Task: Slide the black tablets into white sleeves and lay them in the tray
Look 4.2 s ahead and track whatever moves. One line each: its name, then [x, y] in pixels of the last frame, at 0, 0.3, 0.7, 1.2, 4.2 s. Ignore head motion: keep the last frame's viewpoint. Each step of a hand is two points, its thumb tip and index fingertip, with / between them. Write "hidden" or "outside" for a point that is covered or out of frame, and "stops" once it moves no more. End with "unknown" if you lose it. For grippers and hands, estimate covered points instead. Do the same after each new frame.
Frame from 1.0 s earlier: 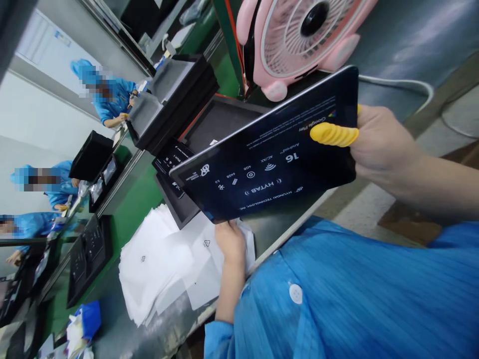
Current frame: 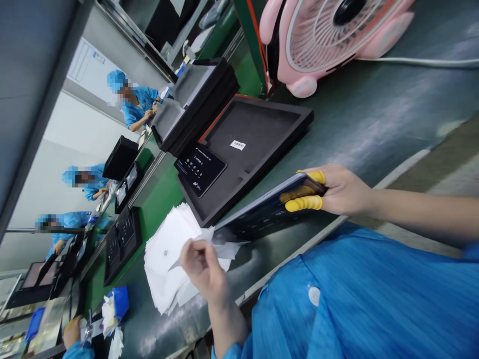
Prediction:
black tablet: [266, 211] [252, 208] [231, 214] [214, 218] hidden
white translucent sleeve: [206, 254] [171, 257] [168, 261] [206, 227] [243, 135]
left hand: [208, 248]/[183, 241] [249, 250]/[243, 230] [221, 207]/[215, 192] [276, 219]/[286, 199] [182, 254]/[172, 251]
right hand: [290, 209]/[291, 201] [273, 193]/[271, 187] [241, 204]/[242, 200] [232, 200]/[242, 203] [240, 223]/[242, 225]

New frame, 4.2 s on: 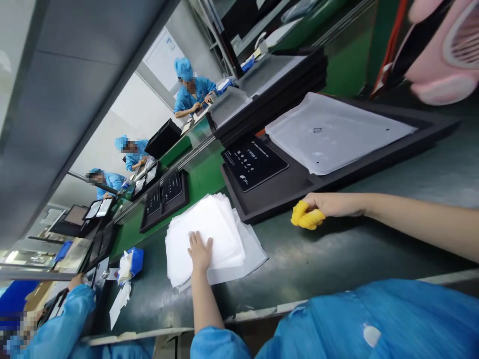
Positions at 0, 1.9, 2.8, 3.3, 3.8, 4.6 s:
black tablet: [253, 163] hidden [339, 190] [332, 225] [302, 226] [284, 210]
white translucent sleeve: [204, 237] hidden [248, 247] [248, 251] [238, 248] [250, 228]

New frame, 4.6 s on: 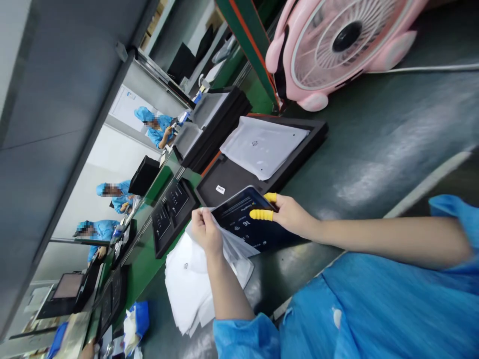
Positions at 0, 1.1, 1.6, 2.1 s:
black tablet: [247, 221] [225, 227] [246, 213] [217, 188]
white translucent sleeve: [217, 249] [225, 229] [248, 215] [217, 188]
left hand: [215, 207]/[219, 221] [204, 230]/[201, 228] [225, 220]/[220, 216] [202, 191]/[204, 189]
right hand: [253, 218]/[256, 209] [221, 178]/[214, 174] unknown

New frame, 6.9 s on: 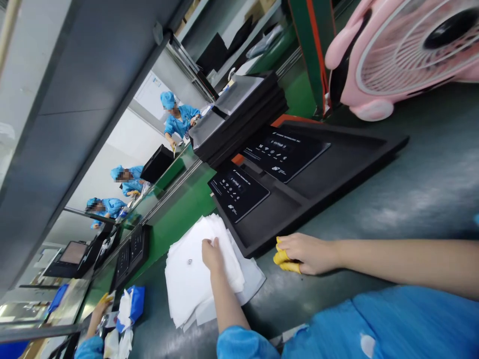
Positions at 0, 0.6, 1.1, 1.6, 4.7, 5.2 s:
white translucent sleeve: [202, 264] [226, 265] [255, 266] [278, 281] hidden hidden
right hand: [282, 267]/[281, 269] [266, 260]/[260, 259] [288, 218]/[279, 214] [288, 157]/[281, 147] unknown

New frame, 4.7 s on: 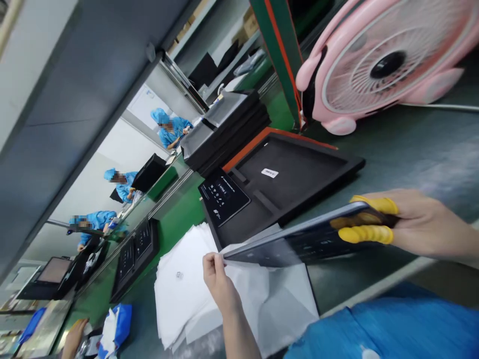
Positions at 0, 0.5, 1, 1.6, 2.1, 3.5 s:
black tablet: hidden hidden [273, 203] [256, 207] [250, 223] [289, 155]
white translucent sleeve: hidden hidden [208, 217] [225, 214] [238, 227] [282, 160]

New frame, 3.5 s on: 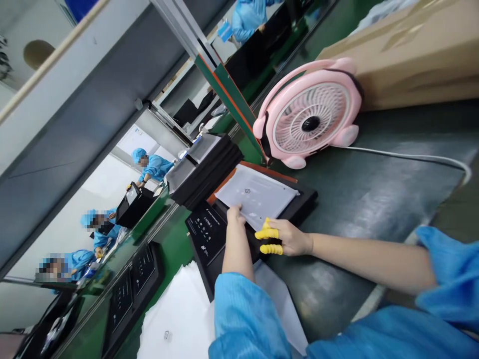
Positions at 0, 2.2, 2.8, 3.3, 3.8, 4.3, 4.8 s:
black tablet: [207, 231] [196, 231] [265, 240] [272, 274] [268, 291] [271, 271] [256, 301]
white translucent sleeve: [277, 304] [246, 330] [247, 353] outside [230, 348] [211, 295] [217, 337]
left hand: [231, 203]/[230, 201] [274, 290]/[275, 290] [266, 282]/[265, 288] [238, 295]/[241, 307] [204, 304]/[210, 311] [259, 330]/[270, 348] [241, 297]/[246, 315]
right hand: [264, 249]/[259, 239] [173, 223]/[174, 216] [294, 195]/[286, 191] [297, 255]/[295, 240] [300, 275]/[291, 263] [285, 249]/[288, 244] [264, 277]/[265, 269]

